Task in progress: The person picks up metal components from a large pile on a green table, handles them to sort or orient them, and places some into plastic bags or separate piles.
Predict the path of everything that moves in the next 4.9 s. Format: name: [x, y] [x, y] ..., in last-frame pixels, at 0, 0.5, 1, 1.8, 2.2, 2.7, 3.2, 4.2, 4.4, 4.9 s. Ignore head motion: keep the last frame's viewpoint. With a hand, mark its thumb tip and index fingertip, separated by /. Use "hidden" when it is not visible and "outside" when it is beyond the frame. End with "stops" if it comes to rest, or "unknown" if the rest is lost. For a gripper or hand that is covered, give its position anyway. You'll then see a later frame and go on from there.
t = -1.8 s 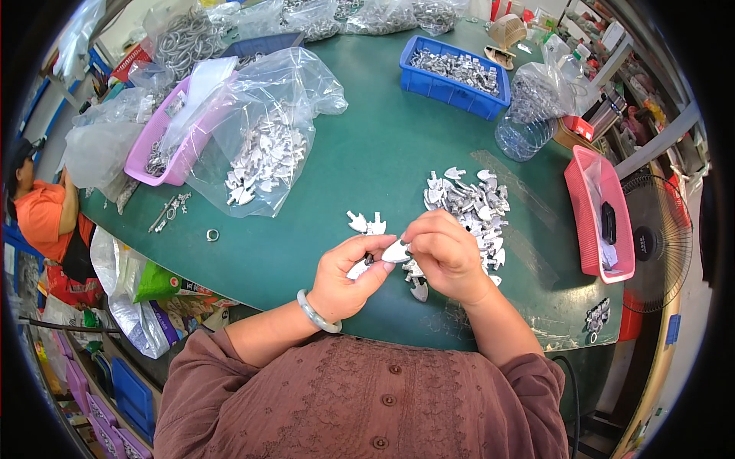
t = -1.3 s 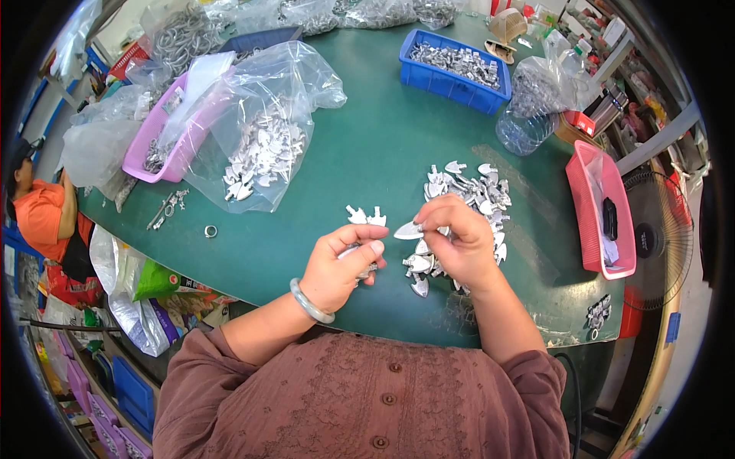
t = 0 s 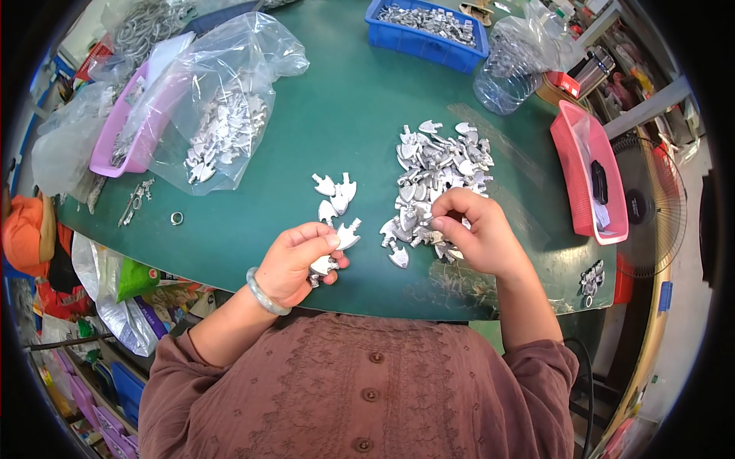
handful of silver metal parts: [322, 269] [336, 279] [341, 278] [338, 278] [326, 267] [170, 216] hidden hidden hidden hidden
silver spade-shaped metal part: [347, 235] [363, 248] [365, 247] [362, 247] [349, 237] [168, 180] hidden hidden hidden hidden
silver spade-shaped metal part: hidden [441, 258] [441, 262] [441, 258] [419, 247] [419, 247] hidden hidden hidden hidden
silver spade-shaped metal part: [346, 188] [346, 188] [346, 188] [346, 188] [346, 188] [346, 188] [346, 188] [352, 199] [347, 194] [316, 183]
silver spade-shaped metal part: [339, 203] [339, 203] [339, 203] [339, 203] [339, 203] [339, 203] [339, 203] hidden hidden [352, 194]
left hand: [333, 237]/[336, 240] [351, 251]/[354, 254] [351, 248]/[354, 254] [350, 249]/[351, 255] [335, 238]/[338, 245] [166, 186]/[171, 188] [182, 104]/[186, 96] [341, 197]/[350, 185] [336, 197]/[348, 184] [315, 184]/[330, 171]
right hand: [442, 220]/[440, 221] [452, 251]/[442, 239] [450, 255]/[440, 245] [457, 261]/[454, 249] [441, 268]/[436, 247] [456, 257]/[455, 242] [397, 217]/[385, 205] [372, 194]/[368, 185] [368, 190]/[361, 168] [370, 198]/[357, 177]

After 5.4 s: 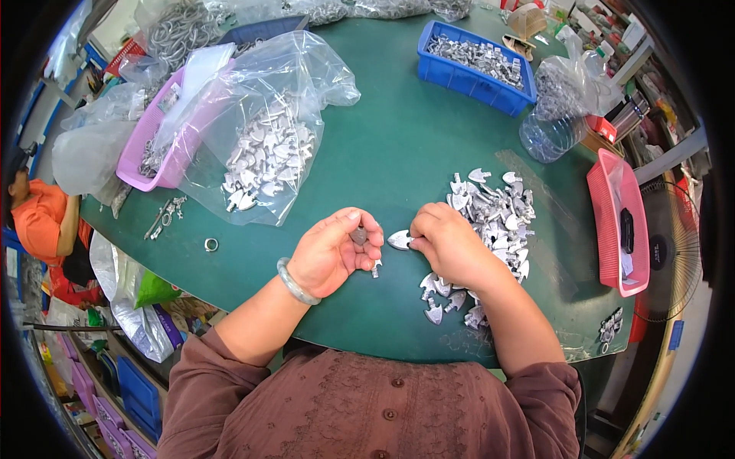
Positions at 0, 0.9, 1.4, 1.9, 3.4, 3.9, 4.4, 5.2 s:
silver spade-shaped metal part: [400, 240] [401, 250] [370, 225] hidden hidden hidden hidden hidden
silver spade-shaped metal part: hidden hidden hidden [381, 228] [361, 250] hidden hidden hidden
silver spade-shaped metal part: [376, 266] [376, 266] [376, 266] [376, 266] [382, 254] [387, 254] [357, 251] hidden
left hand: [352, 212]/[375, 221] [389, 256]/[389, 245] [370, 236]/[375, 213] [346, 215]/[348, 201] [366, 220]/[375, 228] [383, 247]/[388, 232] [352, 231]/[374, 224] [252, 170]/[232, 145]
right hand: [416, 243]/[420, 237] [413, 252]/[408, 222] [409, 245]/[395, 223] [391, 242]/[383, 219] [401, 249]/[394, 246] [425, 249]/[416, 232] [436, 299]/[438, 285] [449, 274]/[461, 271]

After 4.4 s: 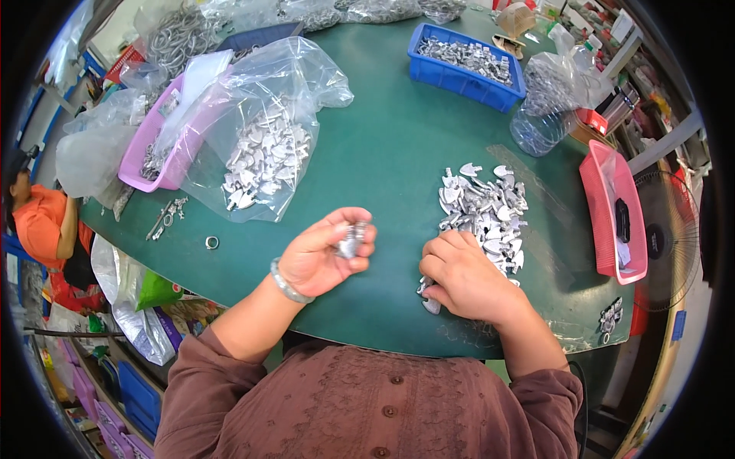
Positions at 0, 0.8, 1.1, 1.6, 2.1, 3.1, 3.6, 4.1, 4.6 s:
silver spade-shaped metal part: hidden [433, 250] [430, 257] [401, 241] [400, 282] hidden hidden hidden hidden
silver spade-shaped metal part: hidden hidden hidden hidden [434, 267] [397, 267] [394, 289] [392, 281] [393, 274]
silver spade-shaped metal part: hidden hidden hidden hidden hidden hidden [429, 271] [420, 261] [416, 249]
left hand: [346, 223]/[367, 216] [250, 168]/[230, 144] [416, 257]/[421, 247] [397, 228]/[407, 232] [417, 252]/[425, 264] [397, 247]/[411, 244] [418, 264]/[429, 269] [414, 252]/[427, 264] [400, 235]/[428, 242]
right hand: [431, 290]/[432, 275] [442, 263]/[454, 259] [436, 267]/[445, 251] [452, 264]/[446, 254] [448, 269]/[449, 266] [447, 276]/[445, 261] [446, 275]/[445, 267] [452, 258]/[448, 247] [443, 271]/[440, 263]

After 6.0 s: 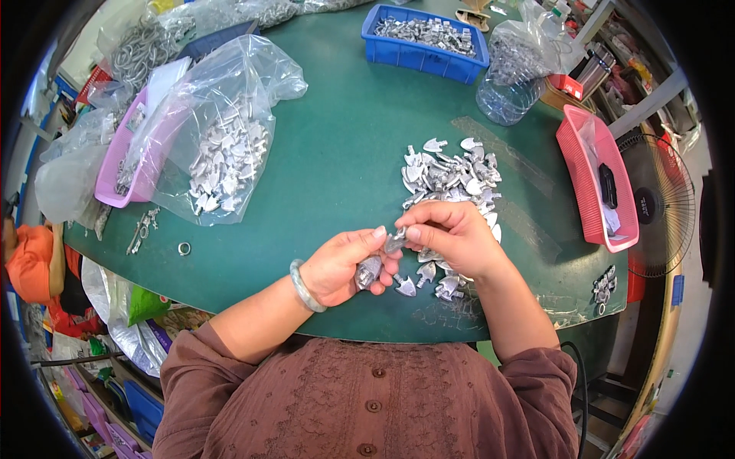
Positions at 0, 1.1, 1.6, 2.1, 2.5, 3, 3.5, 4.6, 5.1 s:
handful of silver metal parts: [367, 272] [360, 260] [358, 257] [359, 257] [363, 263] [358, 235] [355, 251] [363, 270] [363, 263]
silver spade-shaped metal part: hidden hidden hidden [401, 222] [393, 229] [383, 231] hidden hidden hidden
silver spade-shaped metal part: hidden hidden hidden hidden hidden hidden hidden [389, 247] [370, 259]
left hand: [381, 230]/[394, 253] [371, 232]/[378, 235] [369, 230]/[376, 232] [369, 228]/[376, 230] [377, 234]/[382, 232] [380, 237]/[377, 232] [358, 217]/[371, 223] [379, 235]/[386, 242] [373, 240]/[384, 228]
right hand: [410, 229]/[401, 222] [407, 230]/[417, 215] [411, 243]/[412, 230] [413, 223]/[409, 213] [405, 223]/[394, 221] [444, 198]/[432, 187] [405, 222]/[404, 206] [420, 216]/[403, 185] [441, 212]/[427, 207]

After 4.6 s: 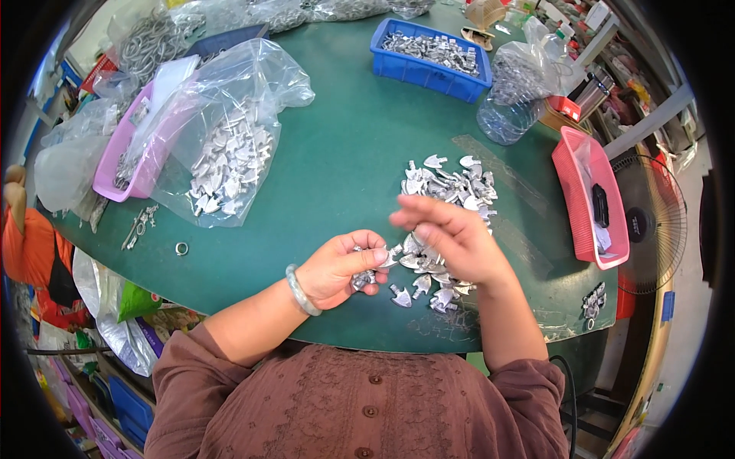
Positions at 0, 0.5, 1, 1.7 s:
silver spade-shaped metal part: [388, 258] [369, 269] hidden hidden
right hand: [420, 229]/[405, 199] [439, 226]/[425, 221] [415, 241]/[403, 234] [413, 246]/[402, 225]

